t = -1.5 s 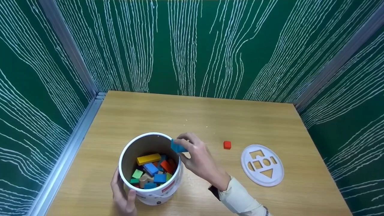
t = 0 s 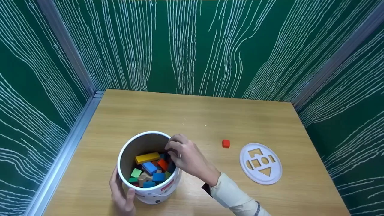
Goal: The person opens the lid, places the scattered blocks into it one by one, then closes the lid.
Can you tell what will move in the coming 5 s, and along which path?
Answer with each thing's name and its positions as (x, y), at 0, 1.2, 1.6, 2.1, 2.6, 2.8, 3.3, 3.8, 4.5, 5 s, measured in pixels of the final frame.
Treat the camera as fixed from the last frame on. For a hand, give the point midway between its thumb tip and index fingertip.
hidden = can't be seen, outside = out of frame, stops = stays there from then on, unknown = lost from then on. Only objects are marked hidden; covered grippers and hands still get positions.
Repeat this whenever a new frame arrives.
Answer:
right hand: (175, 151) (202, 140) (213, 138) (225, 138) (231, 140) (231, 141) (232, 144) (232, 146) (229, 141) (224, 137)

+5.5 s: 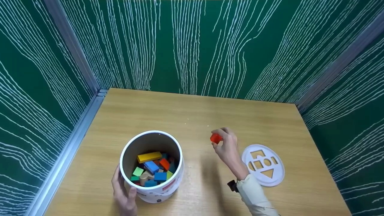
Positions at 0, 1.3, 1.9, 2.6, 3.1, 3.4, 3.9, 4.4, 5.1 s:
red wooden cube: (215, 139) (183, 144) (172, 150) (163, 171) stops
right hand: (220, 137) (187, 144) (175, 150) (175, 157) (197, 156) (216, 157) (247, 165) (274, 179) (286, 184)

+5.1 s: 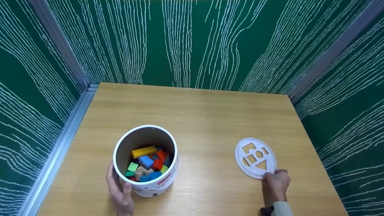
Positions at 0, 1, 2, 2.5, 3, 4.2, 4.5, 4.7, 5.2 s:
white shape-sorter lid: (256, 158) (237, 136) (170, 132) (147, 148) (146, 153) (145, 154) (145, 154) (145, 154) (161, 141)
white toy bucket with handle: (146, 161) (146, 161) (146, 161) (146, 161) (146, 161) (146, 161) (146, 161) (146, 161) (162, 150)
left hand: (128, 167) (127, 168) (128, 168) (135, 165) (139, 167) (139, 171) (144, 172) (145, 173) (162, 159)
right hand: (280, 173) (254, 144) (193, 157) (176, 164) (177, 163) (185, 162) (189, 151) (177, 140) (170, 123)

